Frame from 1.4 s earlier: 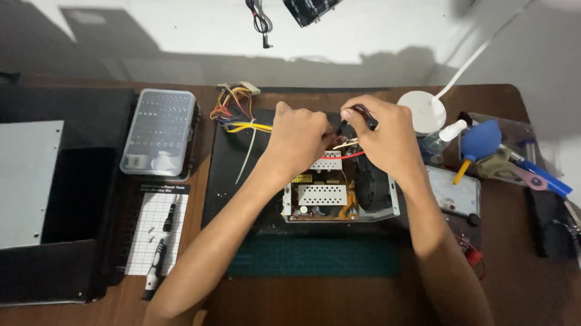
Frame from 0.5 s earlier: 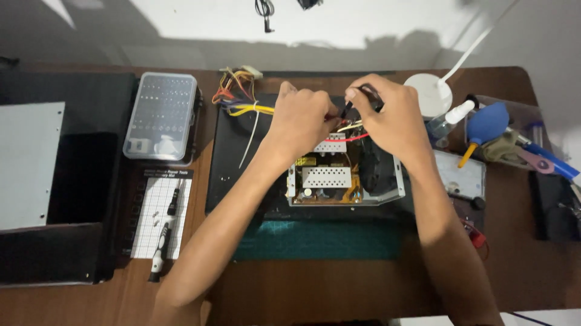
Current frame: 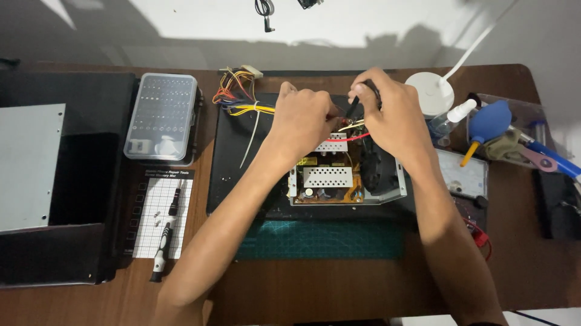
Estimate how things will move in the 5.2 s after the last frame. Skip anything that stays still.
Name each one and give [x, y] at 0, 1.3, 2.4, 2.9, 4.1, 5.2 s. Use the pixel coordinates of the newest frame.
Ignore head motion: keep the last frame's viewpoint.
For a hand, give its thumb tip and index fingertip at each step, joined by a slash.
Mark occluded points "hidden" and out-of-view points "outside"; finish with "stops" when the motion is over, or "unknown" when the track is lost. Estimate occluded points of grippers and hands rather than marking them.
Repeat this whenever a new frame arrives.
right hand: [357, 84]/[350, 91] [354, 89]/[351, 94] [348, 92]/[340, 96] [350, 95]/[341, 99] [350, 92]/[346, 92] [353, 92]/[345, 96]

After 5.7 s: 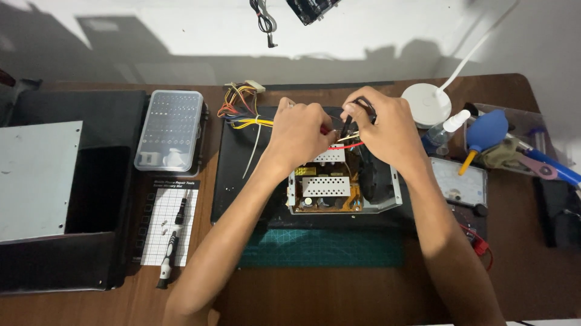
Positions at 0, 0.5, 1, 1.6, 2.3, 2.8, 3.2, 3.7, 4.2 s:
red multimeter probe: [324, 129] [324, 129] [325, 128] [325, 127] [324, 124] [331, 118] [337, 117] stops
black multimeter probe: [348, 124] [347, 123] [346, 123] [343, 123] [347, 113] [369, 103] [382, 97] [379, 102] [377, 105]
left hand: [331, 136]/[327, 139] [332, 137]/[326, 137] [334, 136]/[325, 139] [332, 135]/[327, 137] [333, 132]/[326, 134] [341, 121]/[338, 123] [348, 120]/[350, 115] [346, 121]/[351, 117] [345, 119]/[344, 121]
right hand: [347, 104]/[344, 106] [346, 104]/[344, 108] [346, 106]/[344, 109] [343, 106]/[341, 112] [356, 90]/[351, 99] [395, 78]/[380, 85] [412, 76]/[395, 81] [401, 76]/[386, 82] [397, 78]/[383, 84]

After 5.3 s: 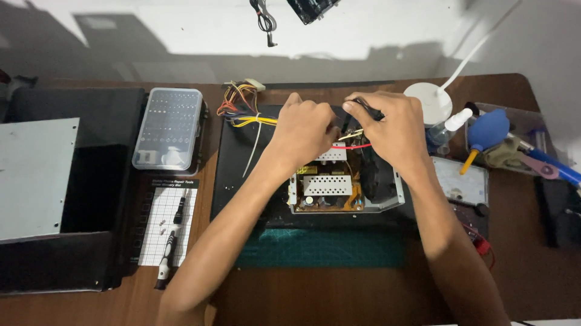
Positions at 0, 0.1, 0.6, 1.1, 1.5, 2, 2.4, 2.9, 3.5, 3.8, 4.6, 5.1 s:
right hand: [350, 101]/[347, 98] [350, 104]/[347, 100] [352, 97]/[345, 102] [356, 95]/[354, 100] [359, 91]/[354, 93] [355, 95]/[350, 101] [350, 97]/[343, 100] [350, 98]/[346, 111] [355, 93]/[351, 99] [366, 85]/[359, 99] stops

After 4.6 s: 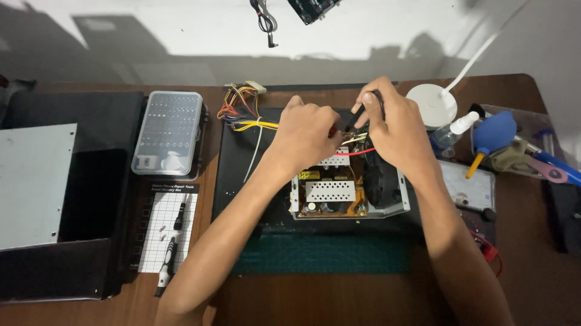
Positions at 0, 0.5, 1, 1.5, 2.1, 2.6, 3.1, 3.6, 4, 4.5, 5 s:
right hand: [370, 92]/[359, 104] [369, 95]/[359, 103] [357, 103]/[353, 110] [354, 108]/[352, 115] [355, 106]/[353, 116] [355, 105]/[351, 116] [360, 99]/[350, 107] [355, 102]/[350, 110] [355, 106]/[349, 113] stops

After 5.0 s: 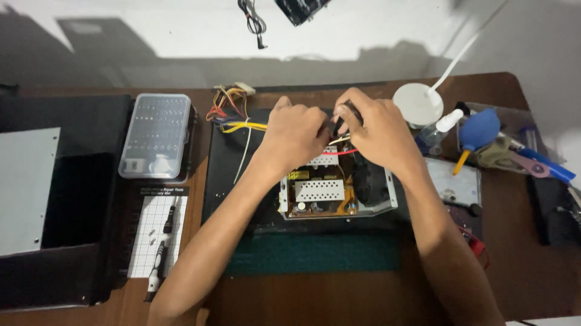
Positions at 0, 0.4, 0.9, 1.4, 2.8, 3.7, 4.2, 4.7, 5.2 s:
right hand: [338, 108]/[336, 116] [340, 109]/[335, 116] [342, 103]/[337, 113] [344, 104]/[339, 117] [337, 111]/[340, 116] [341, 108]/[338, 110] [333, 108]/[333, 121] [335, 123]/[332, 112] [336, 125]/[338, 118]

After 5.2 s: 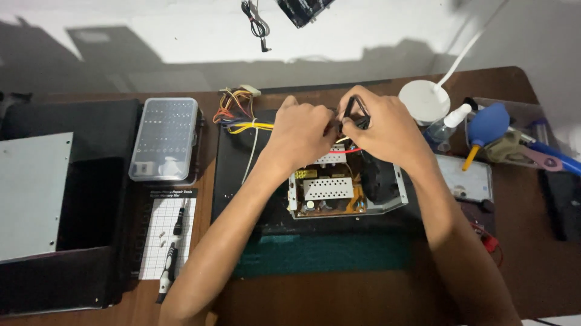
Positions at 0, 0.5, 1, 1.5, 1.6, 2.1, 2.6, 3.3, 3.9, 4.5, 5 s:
red multimeter probe: [328, 129] [327, 129] [328, 128] [327, 128] [328, 128] [328, 128] [329, 128] [328, 127] [339, 105] [403, 114] hidden
black multimeter probe: [348, 110] [347, 112] [349, 113] [349, 115] [350, 114] [350, 113] [350, 112] [350, 112] [358, 96] [426, 102] [453, 136]
left hand: [329, 131]/[320, 137] [331, 128]/[320, 136] [330, 130]/[320, 140] [333, 125]/[319, 138] [333, 123]/[318, 137] [336, 127]/[319, 136] [335, 126]/[319, 137] [336, 126]/[319, 137] [348, 104]/[347, 97] [415, 109]/[407, 130] [435, 136]/[425, 153]
right hand: [344, 122]/[345, 115] [344, 122]/[351, 121] [345, 126]/[353, 125] [346, 125]/[352, 125] [345, 123]/[354, 124] [341, 126]/[345, 117] [342, 126]/[345, 115] [340, 126]/[343, 117] [352, 101]/[349, 90] [422, 112]/[413, 91] [444, 142]/[430, 123]

